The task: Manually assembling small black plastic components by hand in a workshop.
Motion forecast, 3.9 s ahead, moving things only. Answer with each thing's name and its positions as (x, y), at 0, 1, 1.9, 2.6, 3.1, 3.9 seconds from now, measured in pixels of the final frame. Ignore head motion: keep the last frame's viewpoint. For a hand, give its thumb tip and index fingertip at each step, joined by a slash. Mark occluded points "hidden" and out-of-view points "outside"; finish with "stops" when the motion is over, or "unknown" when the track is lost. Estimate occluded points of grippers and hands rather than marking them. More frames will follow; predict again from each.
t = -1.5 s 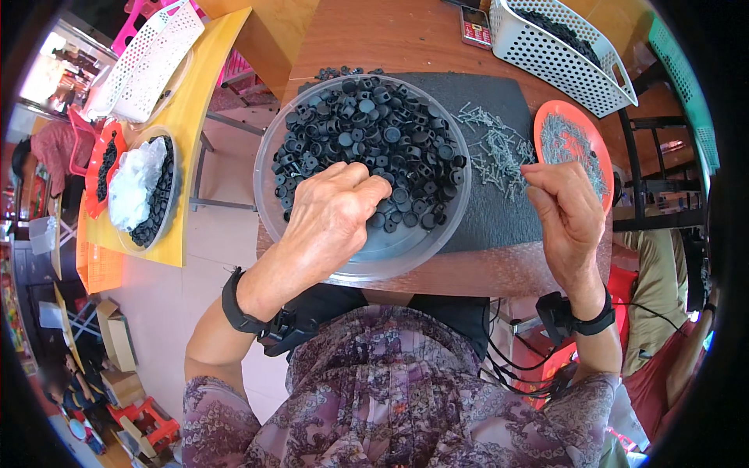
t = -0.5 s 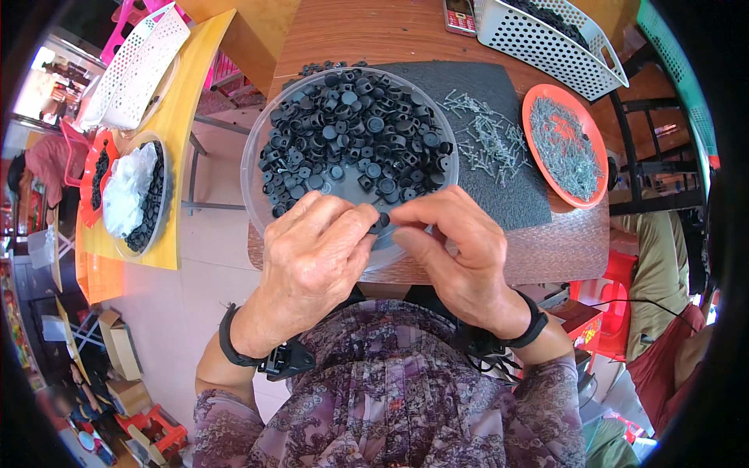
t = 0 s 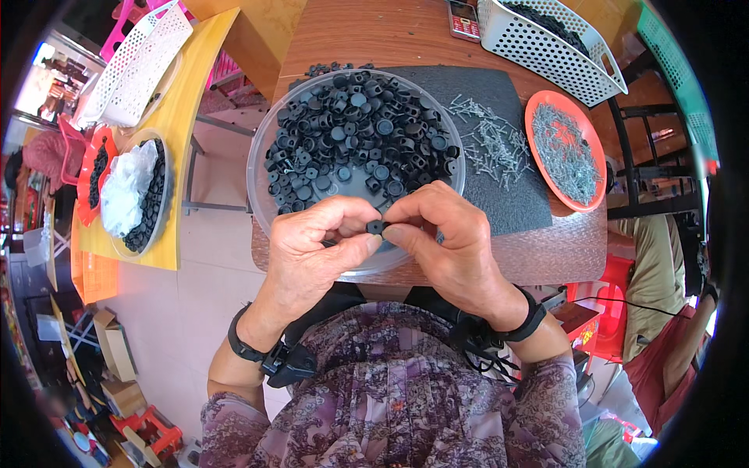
small black plastic wheel: (374, 227) (367, 215) (363, 221) (380, 226) (381, 227) (326, 211)
small metal pin: hidden hidden hidden (401, 220) (394, 227) (338, 209)
left hand: (373, 244)/(374, 221) (374, 227)/(359, 203) (365, 233)/(356, 209) (375, 236)/(376, 209) (378, 236)/(376, 211) (327, 219)/(321, 200)
right hand: (398, 234)/(399, 221) (432, 205)/(441, 192) (494, 185)/(496, 182) (411, 226)/(415, 208) (406, 237)/(408, 221) (420, 206)/(405, 184)

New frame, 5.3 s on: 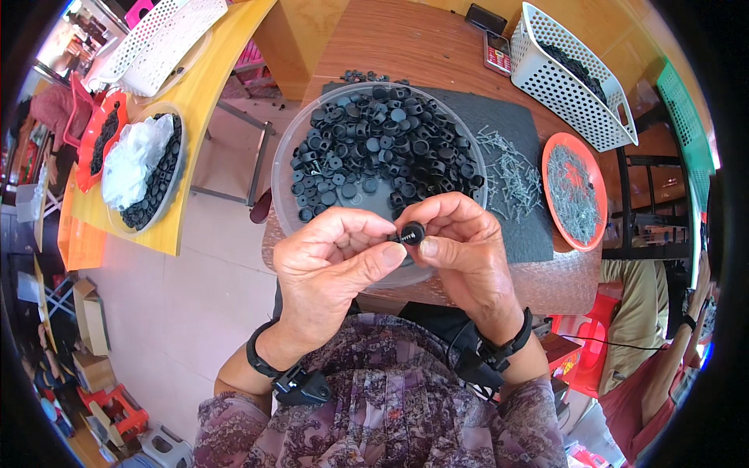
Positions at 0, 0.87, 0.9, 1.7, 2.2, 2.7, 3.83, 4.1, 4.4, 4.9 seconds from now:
left hand: (400, 249)/(387, 226) (400, 250)/(389, 232) (400, 250)/(389, 233) (410, 254)/(393, 233) (408, 251)/(390, 234) (406, 256)/(389, 222) (413, 259)/(398, 228) (419, 259)/(395, 233) (424, 259)/(392, 237) (416, 253)/(403, 240)
right hand: (421, 246)/(419, 211) (414, 248)/(418, 214) (414, 248)/(418, 214) (423, 235)/(419, 212) (419, 237)/(418, 211) (412, 242)/(411, 219) (417, 241)/(416, 228) stops

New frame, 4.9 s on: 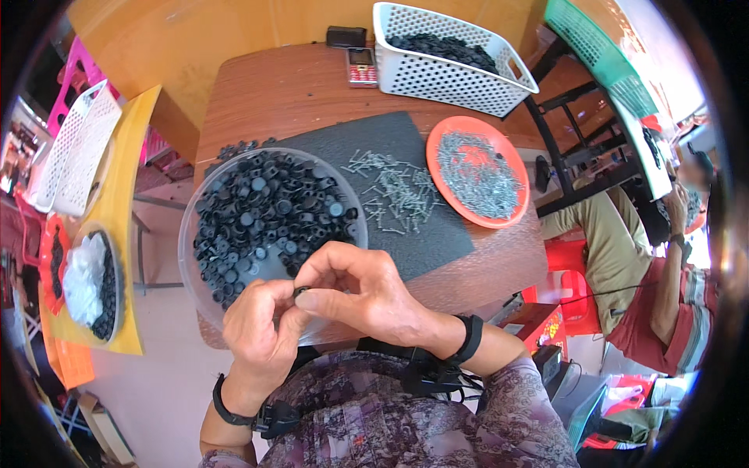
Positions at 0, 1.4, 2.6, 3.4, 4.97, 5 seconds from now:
left hand: (315, 300)/(295, 294) (274, 287)/(275, 281) (298, 281)/(289, 263) (276, 281)/(279, 277) (258, 309)/(261, 292) (257, 309)/(260, 292)
right hand: (307, 297)/(305, 285) (338, 303)/(328, 295) (331, 287)/(326, 272) (400, 161)/(405, 162) (325, 283)/(318, 270) (324, 283)/(318, 270)

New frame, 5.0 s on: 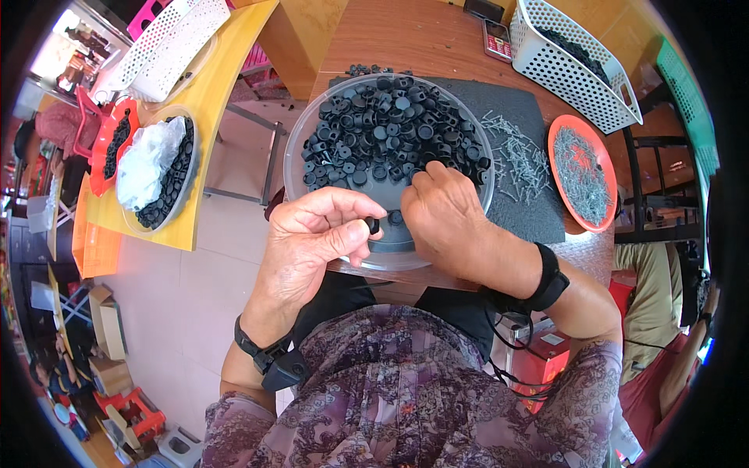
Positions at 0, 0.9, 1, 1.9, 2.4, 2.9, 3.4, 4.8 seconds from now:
small black plastic wheel: (371, 225) (398, 221) (402, 223) (388, 226) (363, 211) (378, 207) (389, 215) (396, 219)
small metal pin: hidden (413, 218) (410, 219) (386, 214) (374, 211) (388, 207) (402, 211) hidden
black plastic cup-shaped housing: hidden hidden hidden hidden (395, 213) (402, 214) (415, 212) (410, 213)
left hand: (368, 225)/(374, 209) (380, 208)/(402, 207) (383, 210)/(405, 209) (381, 231)/(385, 212) (362, 219)/(362, 200) (375, 214)/(378, 196) (386, 225)/(384, 202) (402, 228)/(391, 209)
right hand: (422, 225)/(420, 211) (425, 222)/(429, 205) (422, 224)/(428, 210) (412, 236)/(413, 219) (410, 224)/(407, 214) (404, 229)/(405, 203) (419, 230)/(424, 195) (419, 218)/(419, 193)

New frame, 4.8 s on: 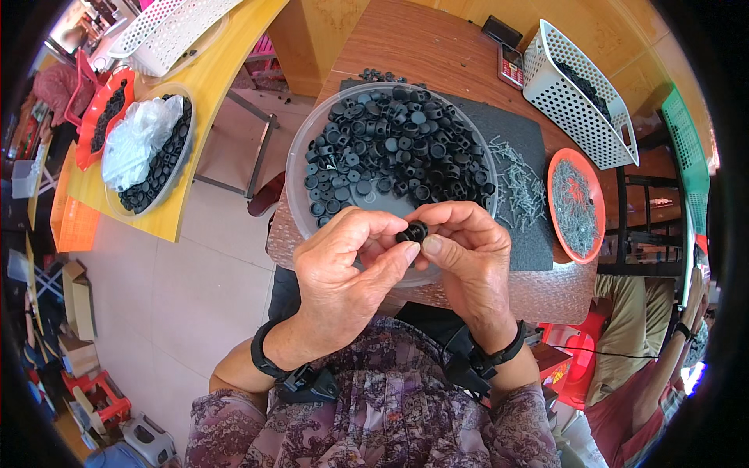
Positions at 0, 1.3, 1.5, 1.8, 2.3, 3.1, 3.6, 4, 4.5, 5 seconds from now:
small black plastic wheel: (404, 238) (409, 236) (410, 234) (417, 239) (429, 242) (455, 228) hidden hidden hidden hidden
black plastic cup-shaped housing: (417, 232) (417, 233) (417, 234) (421, 240) (433, 244) (458, 230) hidden hidden hidden hidden
left hand: (408, 247)/(400, 227) (416, 254)/(406, 217) (415, 255)/(409, 218) (421, 257)/(415, 221) (441, 260)/(417, 236) (449, 257)/(447, 218) (292, 170)/(281, 154) (313, 189)/(326, 165) (339, 210)/(356, 199) (343, 210)/(351, 207)
right hand: (425, 238)/(428, 213) (428, 236)/(428, 218) (428, 235)/(428, 221) (431, 239)/(433, 226) (441, 245)/(446, 234) (475, 229)/(475, 213) (619, 101)/(619, 95) (575, 138)/(574, 126) (528, 195)/(529, 185) (494, 230)/(496, 214)

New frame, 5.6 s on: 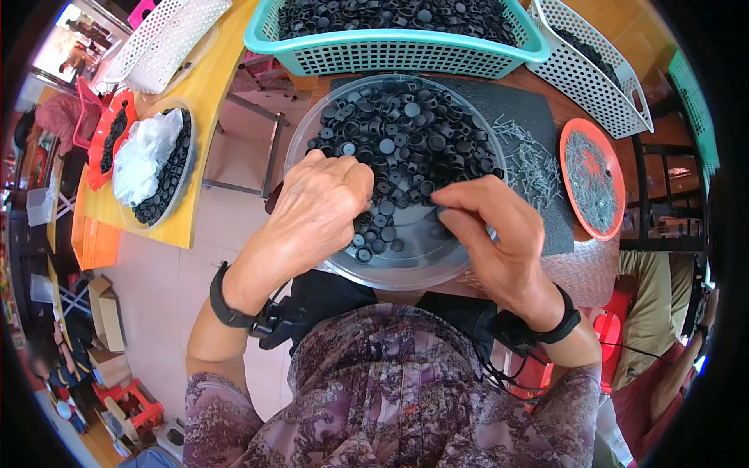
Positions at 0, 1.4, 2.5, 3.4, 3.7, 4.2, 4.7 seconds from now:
small black plastic wheel: hidden hidden (394, 232) (395, 226) (390, 234) (312, 201) (316, 198)
small metal pin: hidden hidden (411, 220) (408, 223) (375, 213) (321, 197) (325, 194)
left hand: (353, 204)/(355, 201) (368, 241)/(371, 229) (385, 236)/(394, 212) (389, 233)/(394, 208) (387, 238)/(390, 218) (306, 203)/(309, 187) (308, 200)/(313, 180)
right hand: (451, 218)/(450, 200) (441, 237)/(437, 220) (427, 212)/(430, 198) (412, 228)/(425, 219) (405, 238)/(414, 228) (402, 193)/(387, 184) (399, 203)/(385, 191)

